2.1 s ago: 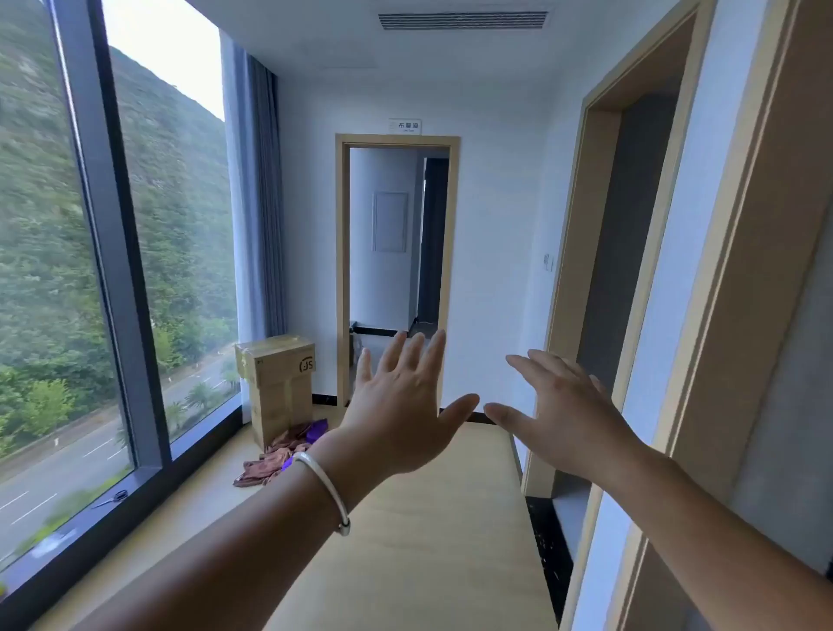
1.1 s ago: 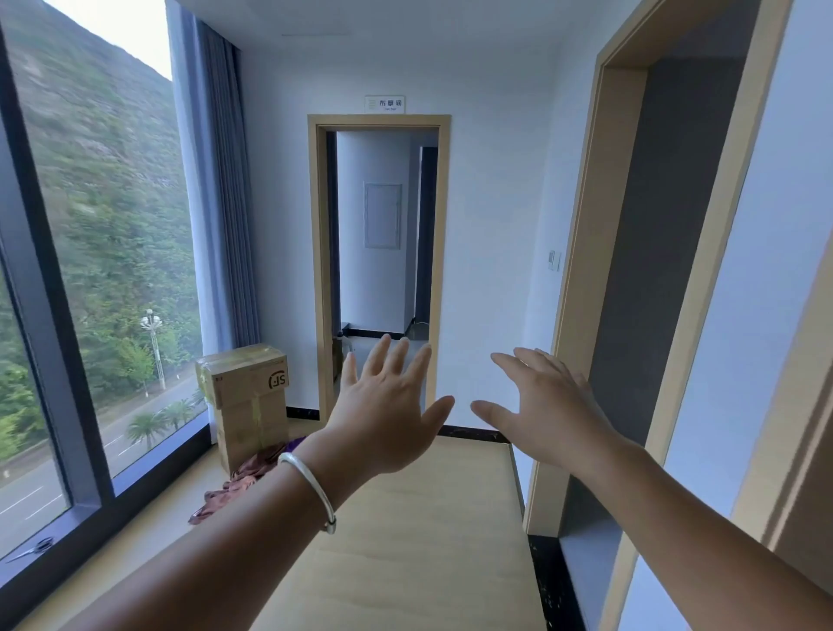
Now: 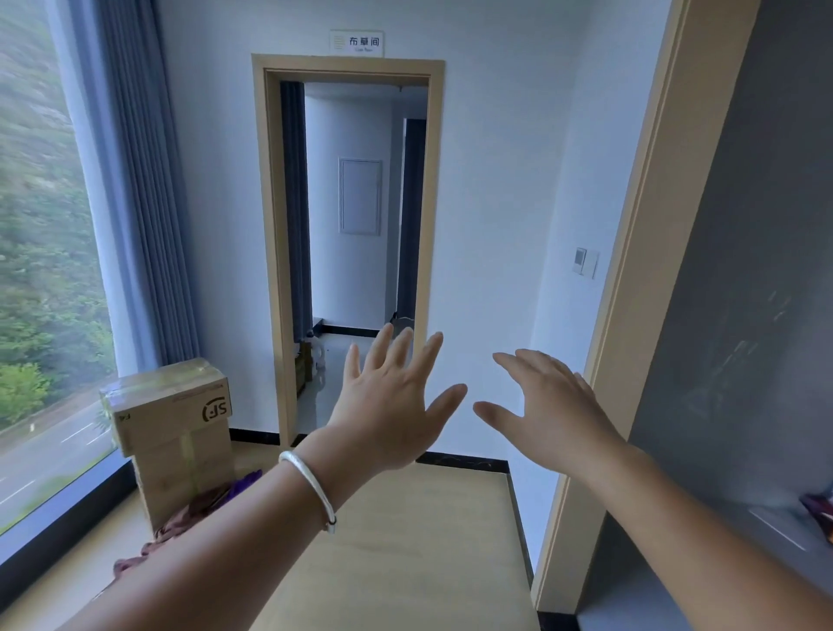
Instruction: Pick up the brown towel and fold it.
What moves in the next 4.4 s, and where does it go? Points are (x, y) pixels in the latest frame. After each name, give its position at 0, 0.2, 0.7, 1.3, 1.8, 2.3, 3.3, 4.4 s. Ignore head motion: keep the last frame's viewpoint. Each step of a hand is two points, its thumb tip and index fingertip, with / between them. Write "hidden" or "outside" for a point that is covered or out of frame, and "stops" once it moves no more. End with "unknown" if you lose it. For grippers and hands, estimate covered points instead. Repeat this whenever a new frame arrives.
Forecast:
brown towel: hidden hidden hidden hidden hidden hidden (275, 373) (220, 532)
left hand: (462, 383)/(439, 324) (469, 355)/(449, 310) (489, 308)/(478, 282) (464, 276)/(459, 260) (441, 274)/(430, 262) (395, 276)/(379, 267) (260, 362)/(239, 365) (248, 527)/(243, 530)
right hand: (476, 397)/(495, 347) (481, 364)/(496, 327) (506, 315)/(514, 294) (478, 285)/(485, 269) (447, 279)/(449, 267) (402, 278)/(394, 268) (278, 352)/(262, 348) (245, 513)/(237, 522)

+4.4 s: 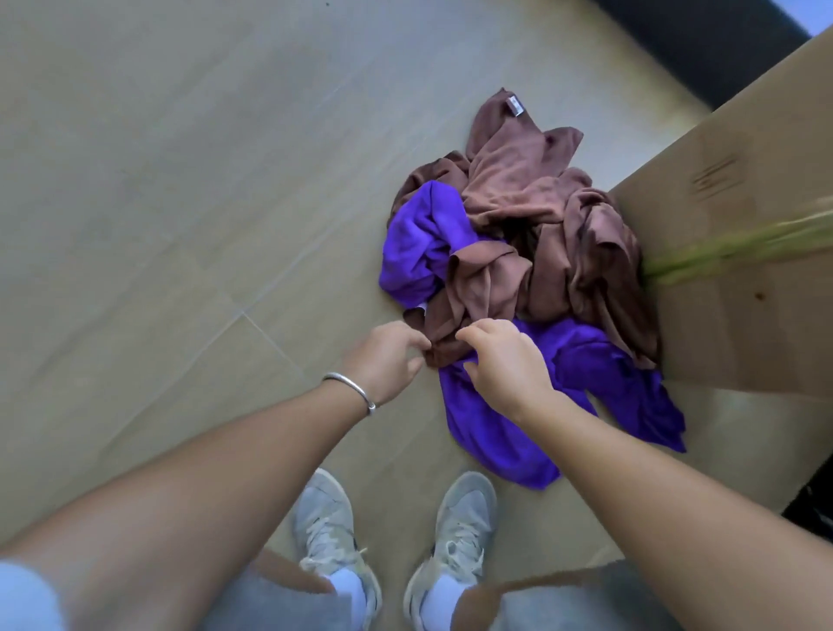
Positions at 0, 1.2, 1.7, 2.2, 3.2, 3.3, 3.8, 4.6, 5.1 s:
brown towel: (471, 297) (432, 266) (427, 292) (424, 213) hidden hidden outside (278, 434) (319, 390)
left hand: (422, 359)/(431, 346) (412, 207)/(403, 198) (399, 235)/(389, 215) (387, 242)/(362, 254) unknown
right hand: (472, 364)/(459, 339) (462, 229)/(459, 185) (416, 215)/(388, 200) (387, 2)/(378, 14) unknown

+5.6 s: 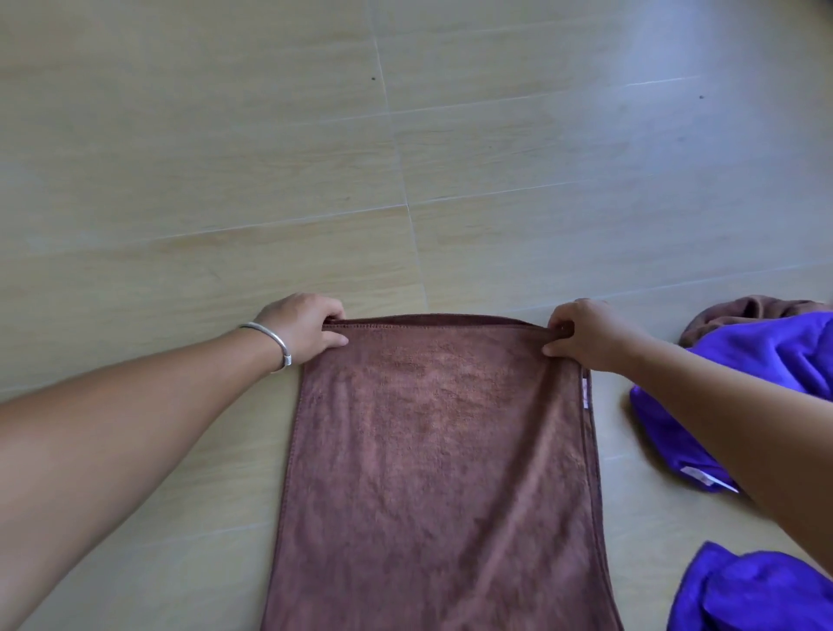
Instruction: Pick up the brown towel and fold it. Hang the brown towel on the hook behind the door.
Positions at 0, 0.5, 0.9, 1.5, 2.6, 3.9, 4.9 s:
brown towel: (442, 475) (439, 403) (435, 403) (436, 386) hidden hidden hidden
left hand: (346, 337)/(340, 327) (322, 273)/(321, 256) (355, 549)/(346, 513) (280, 524)/(295, 529) unknown
right hand: (544, 353)/(548, 337) (556, 269)/(554, 250) (527, 528)/(520, 490) (585, 499)/(580, 497) unknown

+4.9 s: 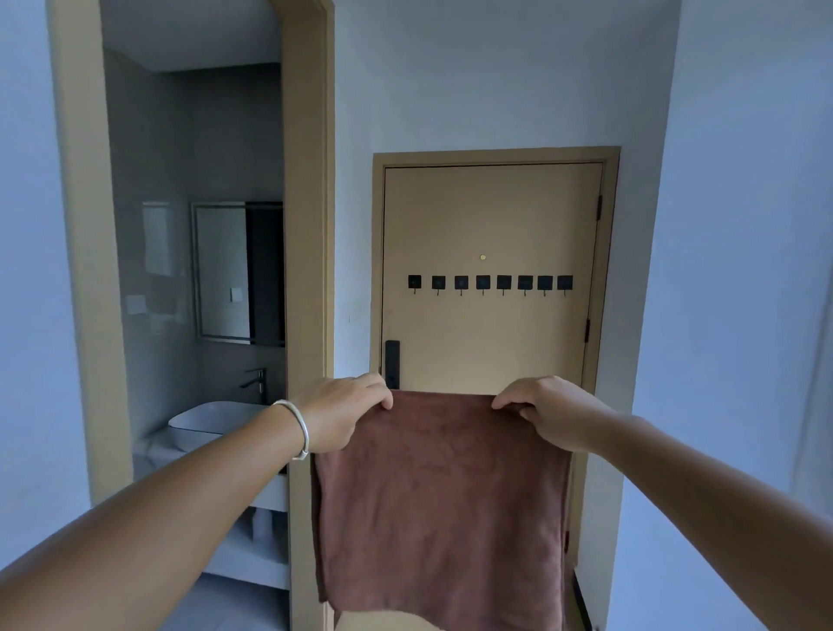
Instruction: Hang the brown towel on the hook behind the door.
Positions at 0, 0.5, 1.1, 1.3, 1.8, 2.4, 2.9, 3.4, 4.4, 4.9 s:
brown towel: (442, 510) (414, 405) (418, 360) (410, 353) (398, 328) (408, 313) (412, 316) (413, 326) (413, 324) hidden
left hand: (339, 404)/(388, 403) (357, 347)/(385, 347) (380, 322)/(406, 318) (382, 316)/(406, 311) (376, 306)/(394, 300) (391, 293)/(403, 285) (393, 298)/(404, 289) (403, 312)/(411, 304) (441, 307)/(443, 299) (501, 337)/(512, 324)
right hand: (525, 407)/(491, 408) (457, 354)/(453, 353) (457, 321)/(441, 320) (449, 313)/(435, 313) (433, 302)/(418, 301) (433, 288)/(420, 286) (428, 290)/(422, 288) (423, 310)/(422, 307) (448, 318)/(451, 308) (504, 345)/(517, 334)

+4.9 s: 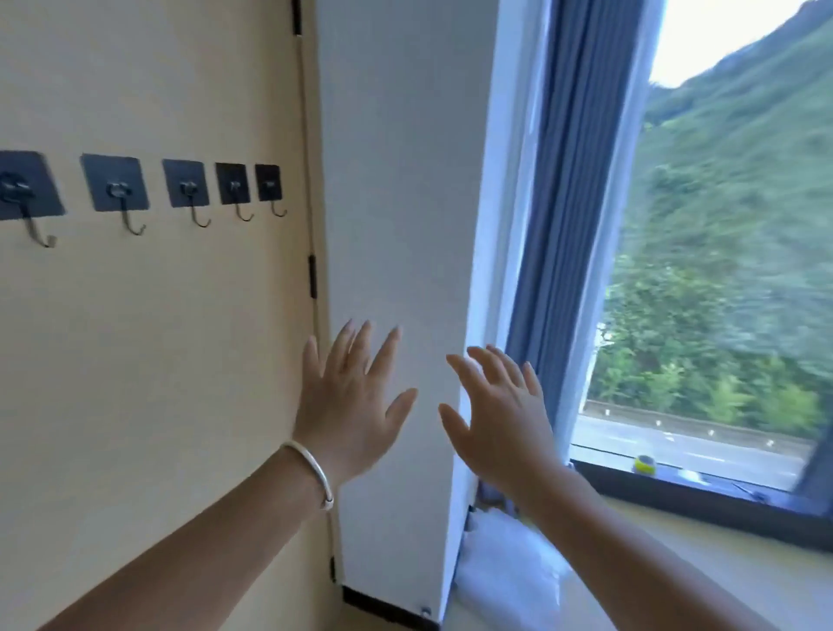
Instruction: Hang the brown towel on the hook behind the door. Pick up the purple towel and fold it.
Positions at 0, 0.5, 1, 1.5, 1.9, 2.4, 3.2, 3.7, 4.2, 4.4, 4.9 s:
left hand: (413, 384)/(391, 325) outside unknown
right hand: (440, 400)/(449, 350) outside unknown

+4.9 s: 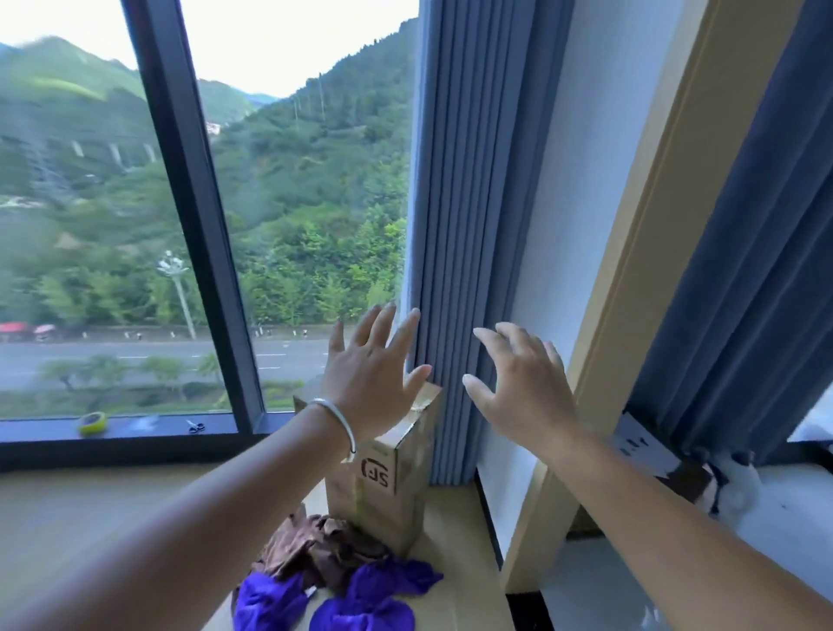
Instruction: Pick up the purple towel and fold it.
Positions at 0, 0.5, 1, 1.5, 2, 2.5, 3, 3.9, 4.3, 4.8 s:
purple towel: (269, 602) (269, 602) (269, 602) (269, 602) (262, 607) (258, 603) (253, 604) (226, 599) (194, 611) outside
left hand: (427, 361)/(412, 304) (319, 337)/(304, 303) (274, 465)/(259, 448) (272, 618)/(261, 612) outside/(277, 624) (250, 623)/(251, 620) (210, 598)/(216, 609) (186, 547)/(186, 552) (103, 568)/(105, 571) outside
right hand: (465, 372)/(478, 326) (341, 347)/(344, 316) (306, 472)/(305, 449) (315, 587)/(313, 568) (301, 605)/(287, 601) (286, 590)/(282, 591) (279, 583)/(281, 581) (216, 580)/(213, 582) (215, 595)/(213, 593) (141, 526)/(141, 528)

